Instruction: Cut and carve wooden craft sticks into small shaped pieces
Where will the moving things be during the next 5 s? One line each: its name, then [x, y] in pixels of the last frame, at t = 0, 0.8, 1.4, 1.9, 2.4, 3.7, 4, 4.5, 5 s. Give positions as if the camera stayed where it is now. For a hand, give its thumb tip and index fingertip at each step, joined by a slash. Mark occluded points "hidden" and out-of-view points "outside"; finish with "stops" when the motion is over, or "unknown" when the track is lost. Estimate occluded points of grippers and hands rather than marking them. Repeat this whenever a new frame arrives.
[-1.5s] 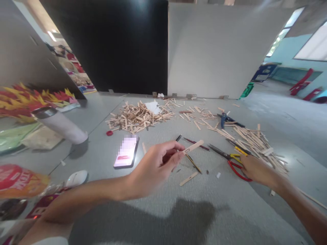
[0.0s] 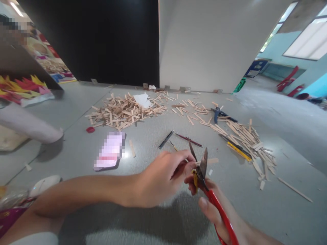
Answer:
scissors with red and yellow handles: [205, 186] [208, 191] [207, 194] [205, 193] [203, 192] [204, 192] [204, 194] [207, 193] [206, 193]
wooden craft stick with a slot: [200, 163] [203, 168] [202, 171] [200, 171] [199, 169] [200, 166] [199, 158] [202, 166] [202, 167]
left hand: [196, 162]/[193, 176] [198, 167]/[197, 182] [199, 172]/[195, 187] [197, 171]/[193, 184] [195, 169]/[190, 180] [198, 165]/[194, 180] [198, 159]/[191, 172] [200, 166]/[194, 179] [201, 168]/[195, 181]
right hand: [198, 199]/[186, 182] [199, 209]/[184, 182] [197, 199]/[187, 197] [199, 197]/[192, 207] [198, 196]/[192, 209] [199, 198]/[186, 198] [198, 203]/[184, 196] [200, 199]/[187, 192] [199, 201]/[187, 190]

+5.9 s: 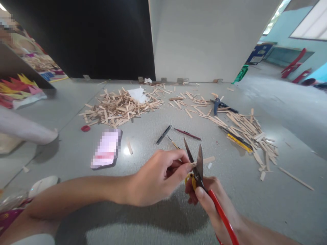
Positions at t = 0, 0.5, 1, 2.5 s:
wooden craft stick with a slot: [197, 163] [197, 163] [196, 162] [190, 144]
left hand: [194, 164]/[187, 176] [193, 165]/[186, 178] [192, 165]/[185, 177] [184, 147]/[182, 158]
right hand: [194, 186]/[191, 200] [193, 188]/[193, 203] [193, 187]/[194, 205] [195, 194]/[201, 203]

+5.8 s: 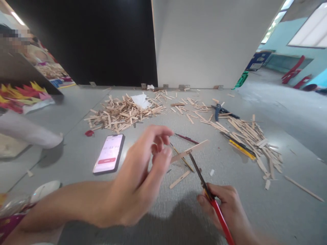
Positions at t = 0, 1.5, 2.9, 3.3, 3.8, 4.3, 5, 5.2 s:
wooden craft stick with a slot: [189, 151] [186, 142] [191, 149] [190, 150] [189, 149] [185, 149] [183, 147] [180, 139]
left hand: [170, 142]/[176, 137] [183, 143]/[186, 159] [185, 152]/[181, 172] [185, 152]/[180, 172] [186, 152]/[181, 171] [179, 154]/[172, 167] [170, 150]/[167, 162] [176, 143]/[176, 155]
right hand: [197, 189]/[208, 211] [193, 198]/[211, 214] [196, 201]/[210, 213] [193, 196]/[212, 213] [195, 192]/[217, 209] [194, 190]/[215, 209] [197, 193]/[216, 227] [200, 196]/[211, 223]

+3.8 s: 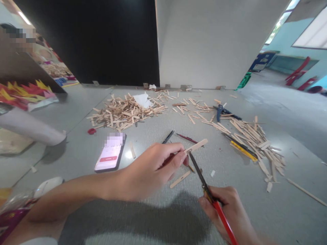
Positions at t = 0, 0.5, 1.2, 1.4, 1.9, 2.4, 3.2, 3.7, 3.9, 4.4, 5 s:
scissors with red and yellow handles: [209, 194] [208, 193] [208, 193] [208, 192] [206, 194] [206, 193] [212, 199] [212, 199] [213, 200] [213, 174] [221, 154]
wooden craft stick with a slot: [190, 149] [186, 149] [184, 147] [181, 139] [185, 148] [185, 145] [188, 148] [187, 149] [187, 149] [181, 135] [165, 148]
left hand: [187, 152]/[182, 171] [180, 154]/[173, 167] [172, 150]/[168, 162] [177, 143]/[177, 155] [188, 151]/[184, 155] [191, 155]/[188, 160] [186, 158]/[193, 151] [182, 161]/[191, 150] [183, 161]/[191, 150] [175, 143]/[173, 145] [174, 140]/[164, 142]
right hand: [196, 193]/[217, 211] [194, 191]/[215, 210] [197, 193]/[216, 229] [200, 197]/[211, 224] [201, 202]/[203, 218] [200, 200]/[204, 217] [215, 209]/[209, 223] [212, 203]/[211, 231] [211, 199]/[215, 228] [201, 177]/[220, 191] [195, 160]/[195, 160]

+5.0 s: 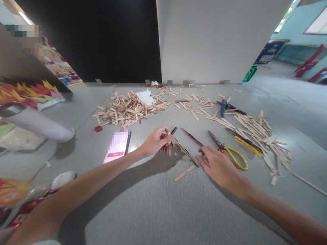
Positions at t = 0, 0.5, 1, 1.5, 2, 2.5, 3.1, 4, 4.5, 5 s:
slim gold craft knife: [187, 153] [185, 137] [186, 143] [183, 146] [183, 148] [182, 148] [182, 149] [182, 150] [184, 150] [182, 153]
left hand: [177, 136]/[168, 138] [177, 146]/[174, 141] [178, 145]/[176, 146] [177, 143]/[176, 144] [176, 145]/[177, 140] [175, 146]/[177, 138] [173, 148]/[176, 139] [172, 147]/[176, 138] [172, 147]/[177, 135] [172, 148]/[177, 136]
right hand: [198, 155]/[198, 155] [191, 142]/[187, 145] [189, 148]/[187, 150] [186, 151]/[178, 145] [186, 152]/[177, 145] [186, 154]/[176, 147] [185, 154]/[176, 148] [185, 154]/[177, 148] [184, 155]/[175, 149] [184, 155]/[174, 150]

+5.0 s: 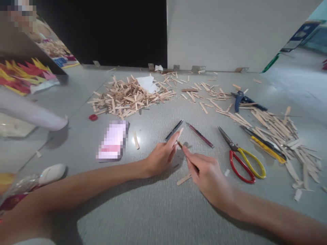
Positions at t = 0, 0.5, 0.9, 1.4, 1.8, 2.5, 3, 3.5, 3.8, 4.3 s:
wooden craft stick with a slot: [177, 140] [177, 139] [181, 140] [179, 138] [179, 138] [181, 139] [168, 130] [176, 133] [176, 132] [177, 134]
slim gold craft knife: [189, 157] [190, 155] [195, 149] [189, 153] [188, 151] [192, 143] [190, 145] [190, 148] stops
left hand: [175, 145]/[182, 131] [175, 145]/[181, 130] [179, 144]/[179, 135] [178, 144]/[178, 134] [177, 141]/[176, 132] [183, 140]/[181, 146] [176, 131]/[171, 138] [179, 137]/[174, 148] [178, 138]/[174, 148] [177, 140]/[174, 149]
right hand: [189, 156]/[178, 148] [189, 155]/[177, 147] [196, 150]/[182, 147] [193, 157]/[181, 147] [193, 161]/[178, 158] [187, 143]/[190, 151] [190, 148]/[186, 137] [190, 150]/[180, 140] [190, 150]/[180, 140] [191, 148]/[181, 141]

